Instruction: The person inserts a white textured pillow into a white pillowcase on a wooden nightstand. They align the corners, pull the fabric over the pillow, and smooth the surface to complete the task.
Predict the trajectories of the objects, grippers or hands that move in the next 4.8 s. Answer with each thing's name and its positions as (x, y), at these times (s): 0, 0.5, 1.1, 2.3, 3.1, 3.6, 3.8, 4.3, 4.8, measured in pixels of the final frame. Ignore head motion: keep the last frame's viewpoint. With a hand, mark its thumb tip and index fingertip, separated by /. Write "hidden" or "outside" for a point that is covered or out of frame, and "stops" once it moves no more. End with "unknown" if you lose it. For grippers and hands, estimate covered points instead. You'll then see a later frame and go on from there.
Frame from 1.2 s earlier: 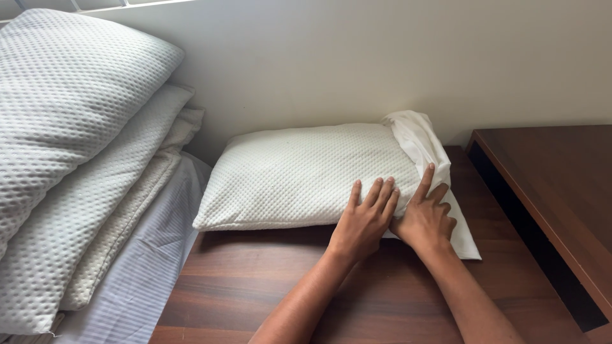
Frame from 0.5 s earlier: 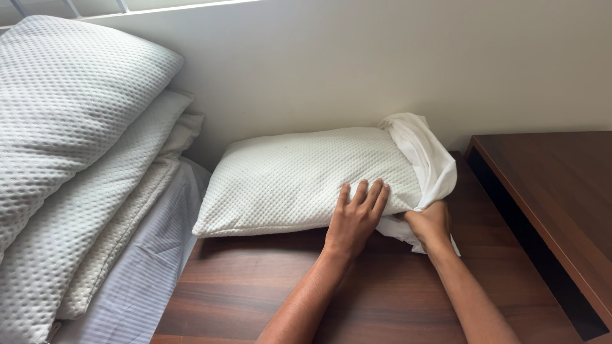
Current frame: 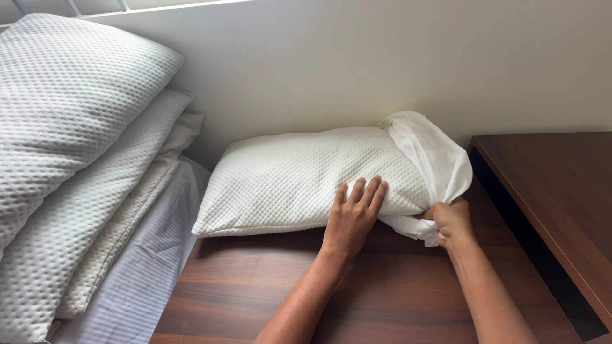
white textured pillow: (314, 180) (318, 180) (323, 184) (325, 198) (318, 198) (316, 196) (315, 195) (316, 199) (320, 204)
white pillowcase: (442, 170) (445, 172) (454, 161) (449, 164) (458, 178) (461, 180) (464, 186) (465, 192) (467, 198)
left hand: (367, 206)/(381, 181) (368, 205)/(380, 184) (365, 228)/(380, 202) (418, 285)/(390, 245) (423, 256)/(432, 244) (414, 235)/(422, 224) (398, 213)/(406, 198) (402, 261)/(419, 224) (296, 184)/(279, 160)
right hand: (430, 214)/(430, 195) (434, 222)/(440, 179) (440, 202)/(483, 177) (444, 194)/(450, 158) (440, 218)/(432, 175) (426, 214)/(432, 184) (425, 226)/(430, 204) (419, 227)/(421, 204) (411, 182)/(420, 189)

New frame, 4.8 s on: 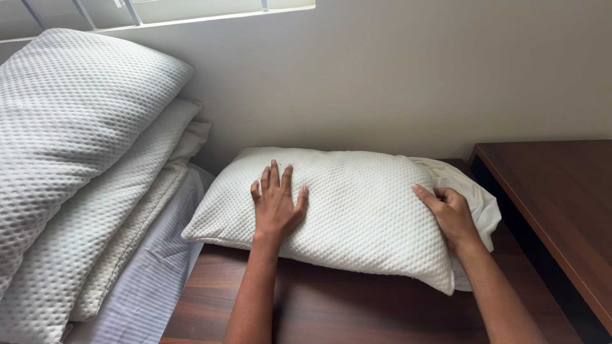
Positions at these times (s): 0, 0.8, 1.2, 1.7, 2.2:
left hand: (303, 190)/(287, 166) (284, 185)/(270, 167) (244, 182)/(224, 174) (226, 190)/(207, 212) (230, 194)/(209, 207)
right hand: (418, 189)/(426, 196) (404, 203)/(411, 189) (407, 206)/(409, 183) (409, 204)/(408, 190) (401, 231)/(408, 188)

